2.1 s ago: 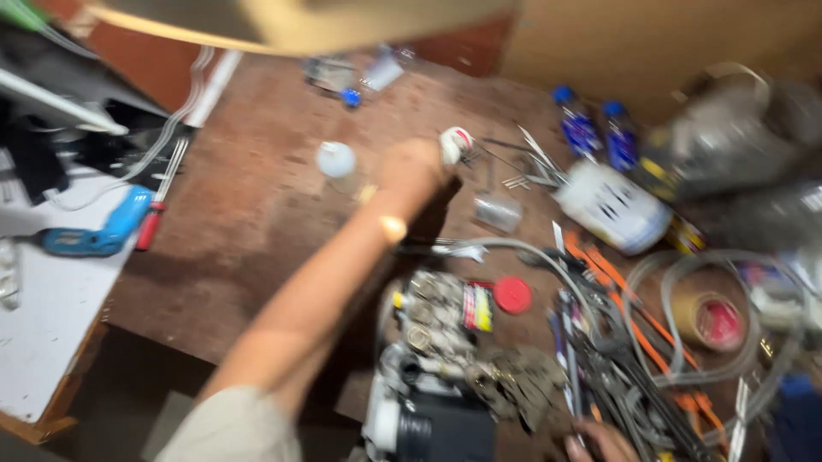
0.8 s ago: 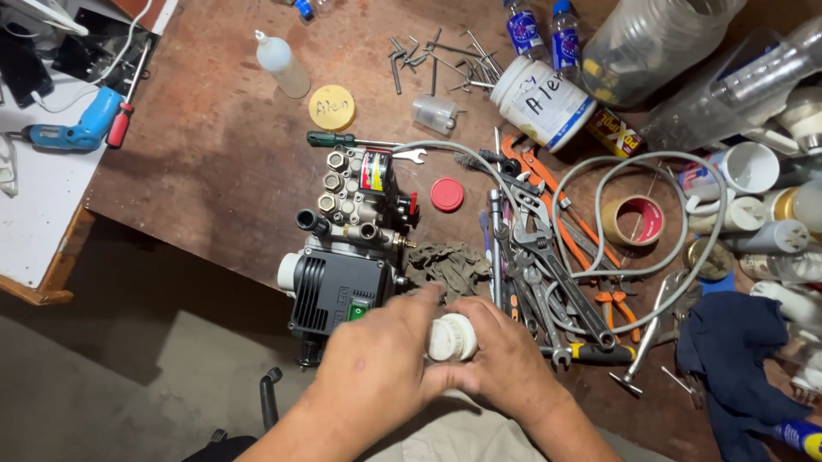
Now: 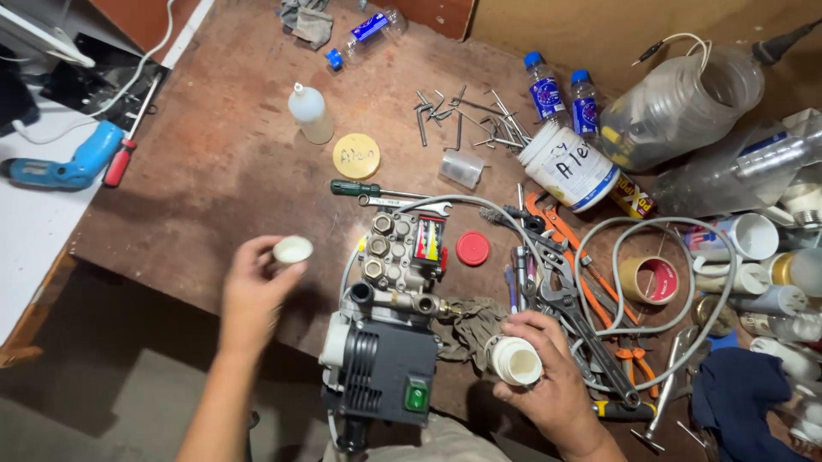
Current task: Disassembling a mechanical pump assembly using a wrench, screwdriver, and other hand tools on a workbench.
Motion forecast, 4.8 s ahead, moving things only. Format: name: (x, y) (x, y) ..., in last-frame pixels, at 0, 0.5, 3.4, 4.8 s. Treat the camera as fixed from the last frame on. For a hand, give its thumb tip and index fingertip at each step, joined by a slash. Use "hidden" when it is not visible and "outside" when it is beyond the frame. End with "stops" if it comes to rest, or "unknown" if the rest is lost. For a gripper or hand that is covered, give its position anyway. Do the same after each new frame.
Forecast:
small white plastic bottle: (512, 358) (502, 318) (312, 391) (505, 392)
white bottle cap: (293, 250) (320, 232) stops
left hand: (303, 268)/(284, 243) (329, 271)/(303, 229) (286, 403)/(303, 360) (510, 418)/(515, 356)
right hand: (497, 390)/(505, 331) (479, 345)/(509, 294) (609, 332)/(607, 322) (629, 405)/(625, 379)

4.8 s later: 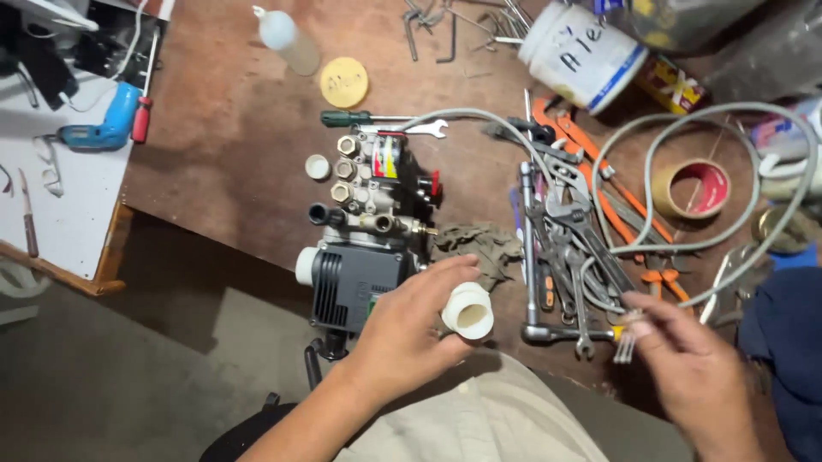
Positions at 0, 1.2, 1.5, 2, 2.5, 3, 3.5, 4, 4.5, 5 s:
small white plastic bottle: (465, 311) (393, 288) (386, 276) (343, 268) (345, 269) (349, 270) (354, 264) (368, 260) (356, 252) (356, 255)
cotton swab: (627, 344) (475, 295) (434, 281) (442, 233) (436, 229) (413, 257) (429, 249) (442, 242) (454, 236) (444, 230)
left hand: (471, 336)/(476, 275) (402, 305)/(383, 254) (402, 307)/(368, 243) (376, 285)/(334, 239) (374, 283)/(334, 239) (378, 282)/(337, 239) (353, 267)/(332, 237) (366, 270)/(352, 228) (368, 271)/(339, 225) (375, 271)/(339, 222)
right hand: (633, 329)/(633, 302) (428, 292)/(425, 287) (450, 281)/(449, 282) (466, 231)/(470, 235) (462, 233)/(466, 233) (441, 260)/(450, 263) (364, 269)/(382, 273) (398, 266)/(400, 269) (485, 234)/(488, 241) (469, 227)/(471, 227)

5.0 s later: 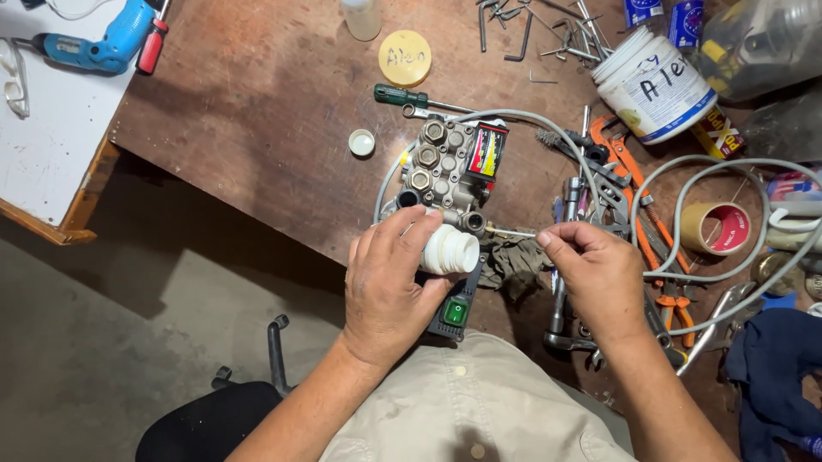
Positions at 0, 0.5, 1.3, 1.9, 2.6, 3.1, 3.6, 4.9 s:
cotton swab: (514, 234) (514, 234) (510, 243) (507, 234) (498, 264) (517, 251) hidden (518, 241)
left hand: (455, 269)/(439, 214) (459, 270)/(439, 216) (458, 268)/(441, 215) (461, 269)/(441, 214) (445, 271)/(440, 220) (446, 270)/(440, 219) (438, 267)/(439, 218) (436, 262)/(431, 212)
right hand: (543, 236)/(544, 236) (539, 245)/(542, 240) (530, 253)/(531, 253) (527, 249)/(528, 248) (516, 273)/(523, 269) (538, 270)/(540, 265) (487, 273)/(497, 280) (548, 247)/(549, 249)

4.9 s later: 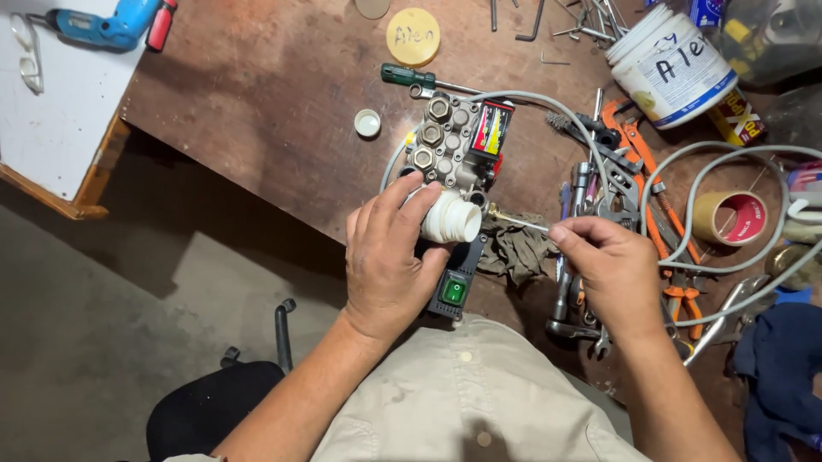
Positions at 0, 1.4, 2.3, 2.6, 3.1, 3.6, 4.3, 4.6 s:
small white plastic bottle: (446, 217) (450, 219) (449, 221) (449, 218) (466, 245) (445, 218) stops
cotton swab: (524, 223) (518, 214) (518, 219) (539, 240) (528, 234) (520, 229) (518, 216) (517, 215)
left hand: (439, 241)/(435, 189) (438, 244)/(436, 190) (438, 247)/(436, 190) (439, 245)/(437, 189) (449, 250)/(468, 219) (443, 240)/(439, 189) stops
right hand: (554, 230)/(555, 233) (542, 226)/(545, 225) (542, 230)/(548, 227) (576, 254)/(584, 257) (492, 258)/(495, 252) (556, 237)/(552, 241) (545, 223)/(547, 219) (545, 226)/(547, 219)

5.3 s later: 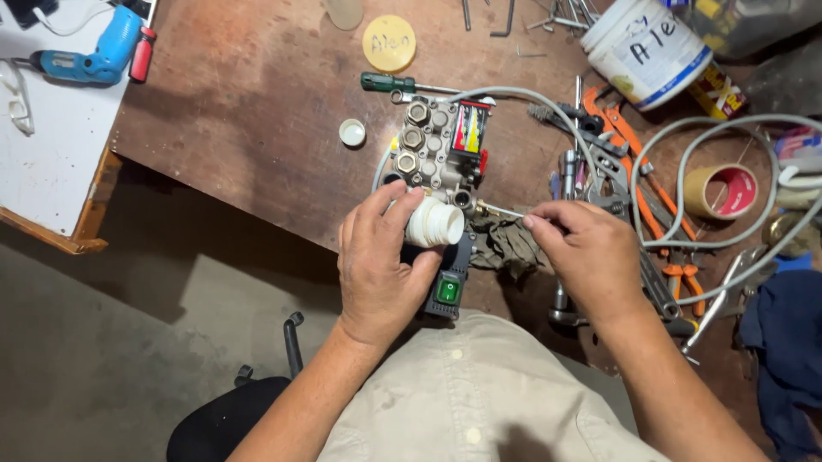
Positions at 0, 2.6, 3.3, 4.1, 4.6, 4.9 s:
small white plastic bottle: (432, 222) outside stops
white bottle cap: (352, 132) (342, 88) (205, 15) stops
large adjustable wrench: (638, 259) (638, 259) (638, 259) (637, 246) (669, 331) (538, 189)
left hand: (435, 241)/(417, 190) (323, 113)/(323, 110) (300, 189)/(299, 136) (388, 266)/(398, 233) (592, 332)/(622, 278) (474, 226)/(469, 200)
right hand: (532, 215)/(533, 209) (436, 294)/(441, 295) (540, 296)/(548, 295) (641, 289)/(669, 286) unknown

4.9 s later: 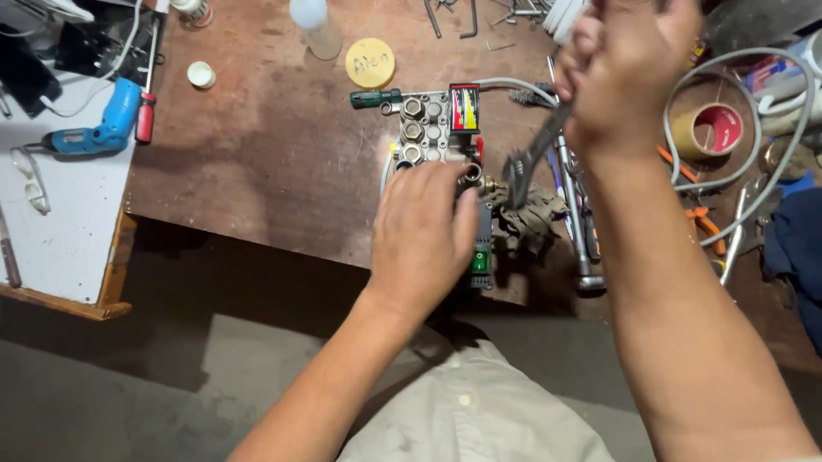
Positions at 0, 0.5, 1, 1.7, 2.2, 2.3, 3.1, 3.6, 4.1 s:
large adjustable wrench: (539, 146) (505, 129) (505, 117) (519, 125) (518, 128) (519, 123) (511, 135) (517, 124) (516, 132)
pump assembly with black motor: (437, 173) (429, 188) stops
left hand: (487, 195)/(477, 173) (463, 223)/(454, 211) (460, 222)/(450, 213) (459, 221)/(450, 214) (458, 223)/(448, 216) (458, 223)/(448, 216) (458, 222)/(449, 214) (459, 224)/(450, 213) (452, 212)/(438, 225)
right hand: outside/(627, 12) outside outside outside/(548, 1) (535, 5)/(535, 9) (532, 8)/(534, 10) outside/(557, 8) (520, 30)/(515, 24) (518, 22)/(512, 27)

